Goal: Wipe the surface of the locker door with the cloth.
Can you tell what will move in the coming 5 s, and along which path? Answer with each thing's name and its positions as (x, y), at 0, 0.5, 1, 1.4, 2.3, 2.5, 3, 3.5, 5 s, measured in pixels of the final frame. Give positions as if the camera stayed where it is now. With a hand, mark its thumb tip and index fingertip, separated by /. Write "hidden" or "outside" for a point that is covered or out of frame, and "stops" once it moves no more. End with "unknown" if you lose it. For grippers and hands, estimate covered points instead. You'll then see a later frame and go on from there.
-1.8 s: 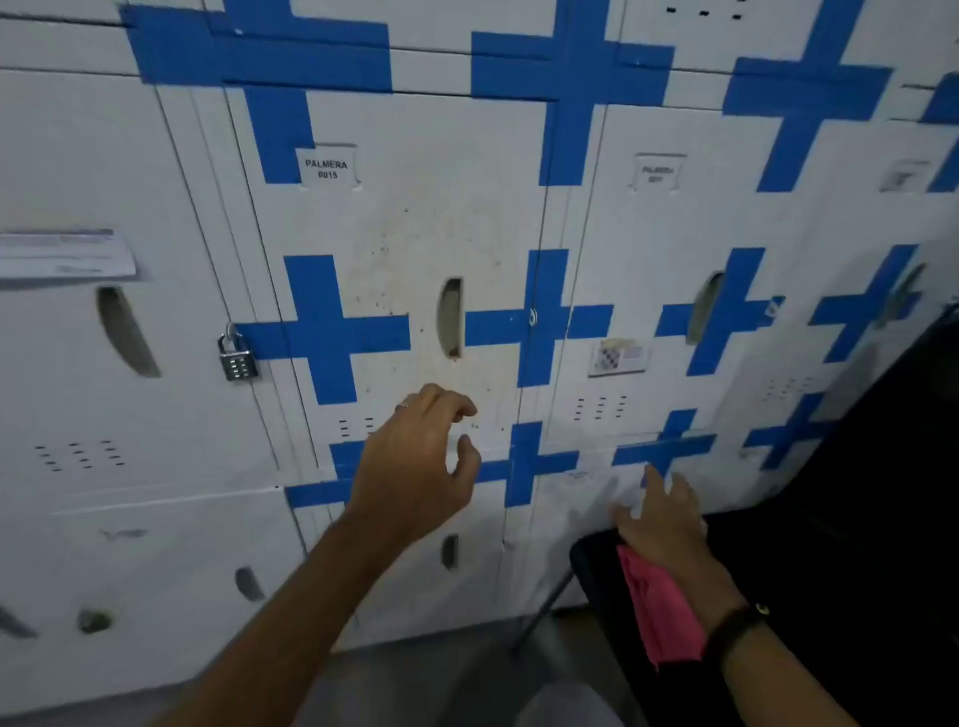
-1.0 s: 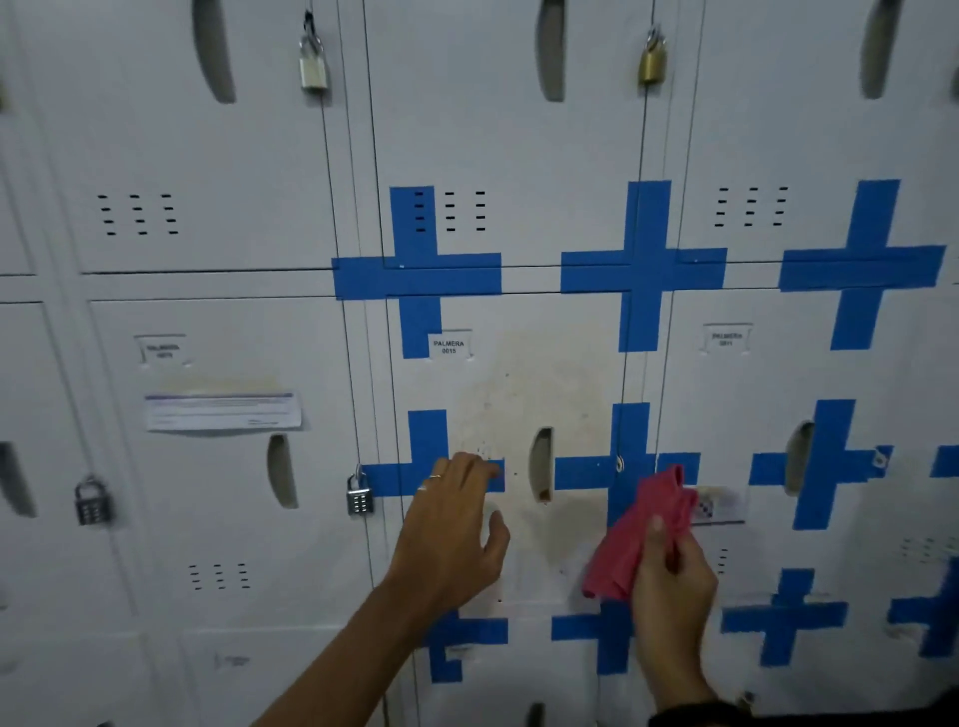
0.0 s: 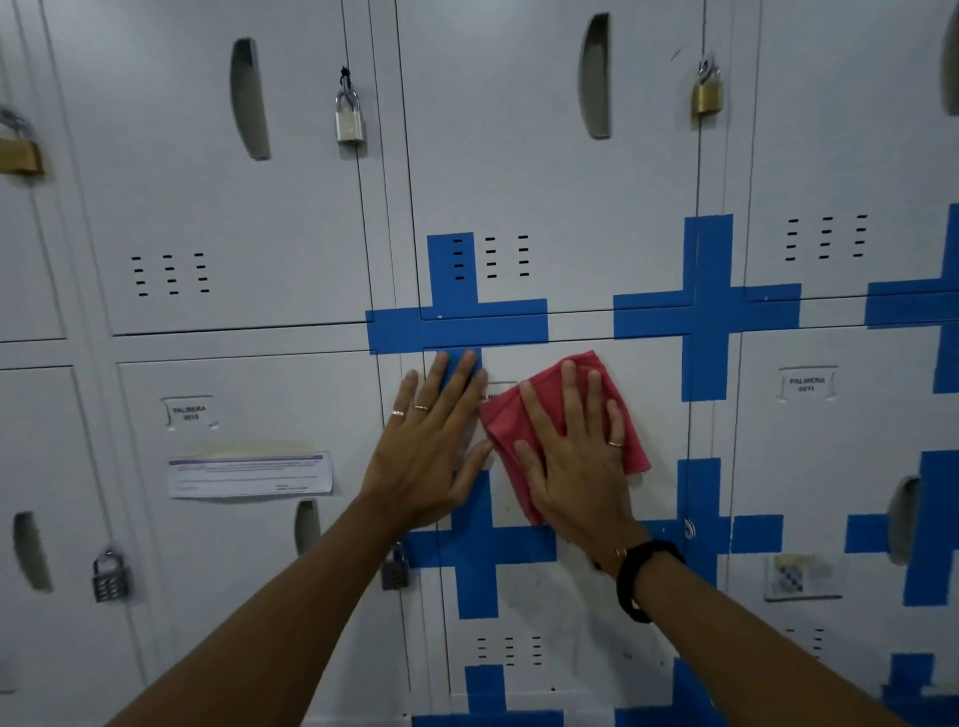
pink cloth: (563, 427) (570, 454) (560, 458) (532, 513) (519, 477) (506, 550) (523, 500) (525, 543) (539, 563)
left hand: (489, 438)/(475, 369) (501, 444)/(474, 368) (502, 447)/(473, 369) (505, 449)/(472, 368) (496, 456)/(468, 377) (494, 469)/(465, 390) (497, 473)/(465, 392) (500, 472)/(465, 396) (506, 490)/(469, 412)
right hand: (523, 440)/(538, 383) (540, 470)/(549, 415) (531, 472)/(542, 415) (520, 533)/(508, 481) (492, 503)/(487, 446) (492, 582)/(480, 526) (498, 516)/(502, 457) (500, 571)/(510, 506) (509, 590)/(536, 526)

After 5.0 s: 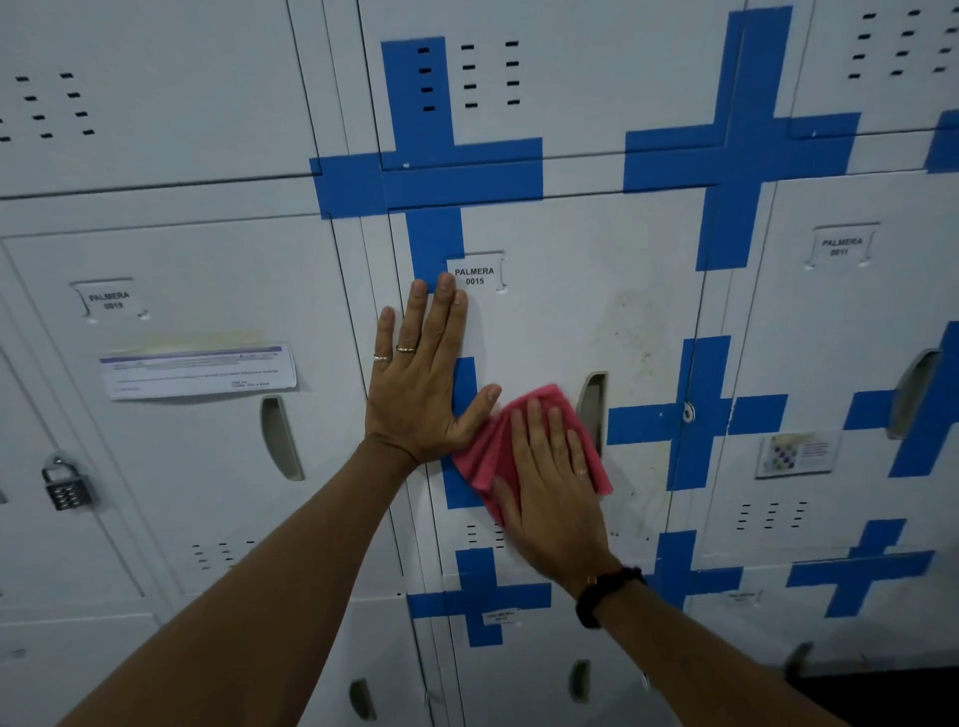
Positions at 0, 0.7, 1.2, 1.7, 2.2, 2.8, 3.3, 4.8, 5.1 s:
pink cloth: (529, 450) (585, 359) (614, 373) (628, 405) (620, 427) (631, 444) (629, 435) (623, 518) (633, 447)
left hand: (493, 377)/(449, 289) (521, 341)/(474, 250) stops
right hand: (498, 478)/(526, 414) (535, 374)/(576, 308) (564, 383)/(616, 318) (582, 412)/(635, 352) (579, 425)/(646, 380) (588, 454)/(644, 403) (585, 444)/(629, 389) (578, 547)/(610, 483) (589, 458)/(635, 401)

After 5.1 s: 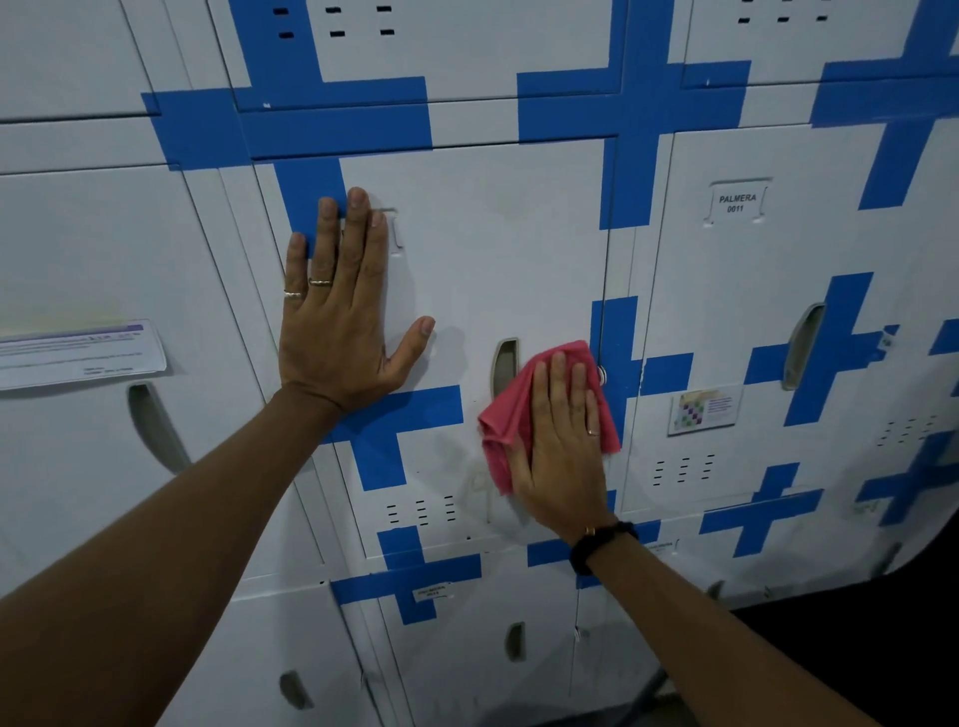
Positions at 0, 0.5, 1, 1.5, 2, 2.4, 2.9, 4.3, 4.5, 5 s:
pink cloth: (548, 414) (537, 425) (544, 497) (557, 503) (563, 483) (546, 498) (507, 517) (463, 453) (490, 534) (457, 512)
left hand: (424, 304)/(364, 207) (424, 334)/(367, 244) (423, 362)/(372, 278) (423, 360)/(373, 278) (423, 362)/(375, 278) (424, 361)/(375, 278) (424, 361)/(375, 279) (426, 370)/(373, 279) stops
right hand: (506, 427)/(549, 367) (496, 439)/(538, 381) (500, 523)/(528, 461) (515, 518)/(552, 464) (520, 501)/(560, 444) (501, 526)/(536, 463) (499, 558)/(477, 500) (414, 480)/(456, 414) (467, 562)/(471, 506) (432, 537)/(439, 485)

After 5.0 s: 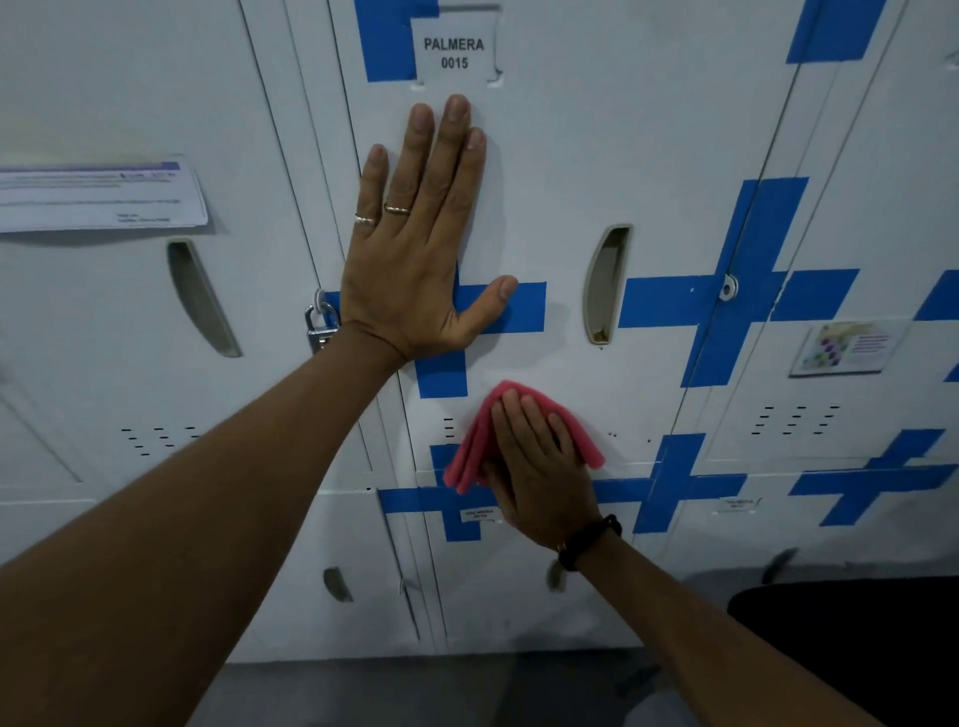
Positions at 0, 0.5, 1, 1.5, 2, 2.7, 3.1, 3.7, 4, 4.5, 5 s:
pink cloth: (520, 435) (491, 413) (532, 407) (582, 400) (575, 447) (589, 468) (595, 471) (607, 467) (604, 478) (609, 464) (616, 478)
right hand: (489, 458)/(503, 403) (452, 436)/(470, 378) (495, 434)/(519, 372) (540, 405)/(596, 349) (532, 454)/(601, 412) (545, 478)/(613, 435) (551, 481)/(612, 436) (565, 453)/(643, 428) (565, 463)/(646, 443) (574, 459)/(646, 431) (585, 472)/(655, 445)

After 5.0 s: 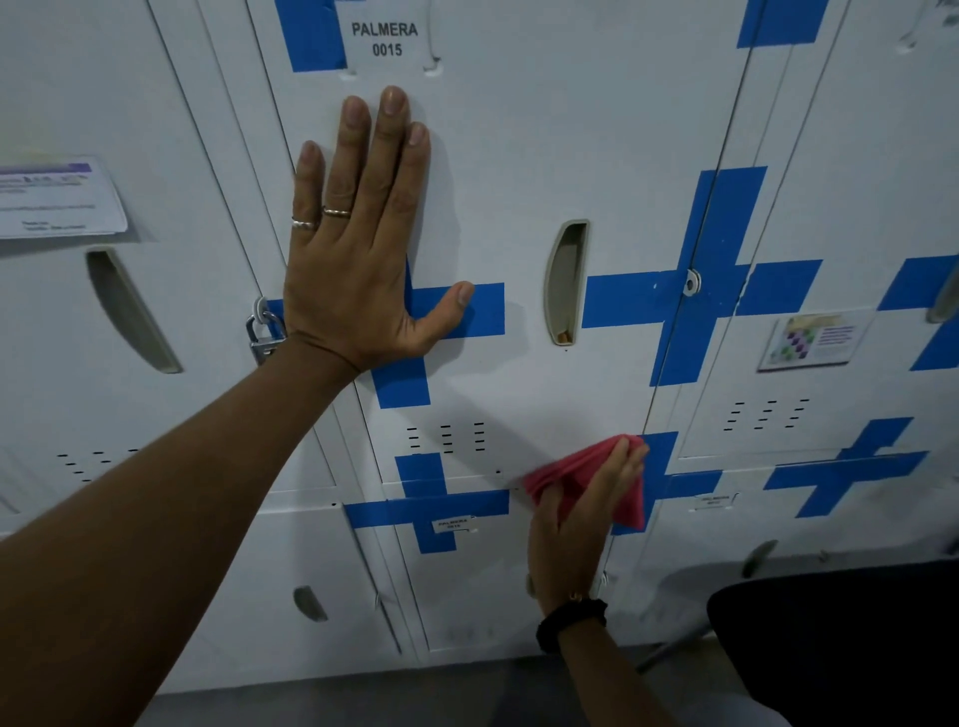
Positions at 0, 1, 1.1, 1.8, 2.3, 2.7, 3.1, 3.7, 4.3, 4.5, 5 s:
pink cloth: (590, 481) (595, 445) (598, 437) (540, 450) (598, 381) (564, 454) (542, 456) (588, 403) (610, 285) (610, 207) (658, 139)
right hand: (558, 476)/(628, 446) (541, 435)/(592, 399) (557, 432)/(597, 393) (503, 457)/(524, 411) (553, 377)/(611, 330) (524, 471)/(550, 417) (511, 472)/(528, 418) (550, 405)/(596, 354) (561, 292)/(635, 222) (557, 206)/(641, 128) (605, 131)/(719, 43)

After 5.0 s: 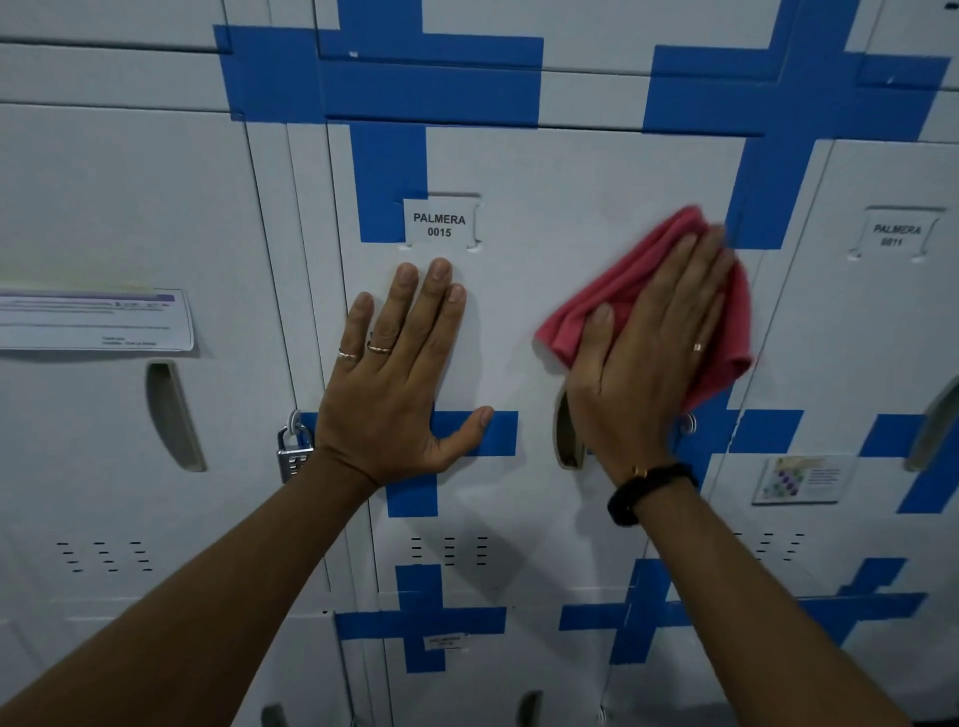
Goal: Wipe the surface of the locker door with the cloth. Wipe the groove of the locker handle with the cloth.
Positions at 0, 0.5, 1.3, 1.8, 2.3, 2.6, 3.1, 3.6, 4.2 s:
pink cloth: (656, 310) (621, 461) (667, 302) (599, 449) (580, 442) (589, 480) (578, 456) (560, 459) (550, 463)
right hand: (612, 300)/(704, 247) (571, 460)/(643, 408) (609, 295)/(687, 254) (569, 452)/(608, 407) (548, 437)/(580, 396) (564, 478)/(582, 444) (548, 455)/(579, 418) (529, 454)/(577, 417) (506, 481)/(575, 431)

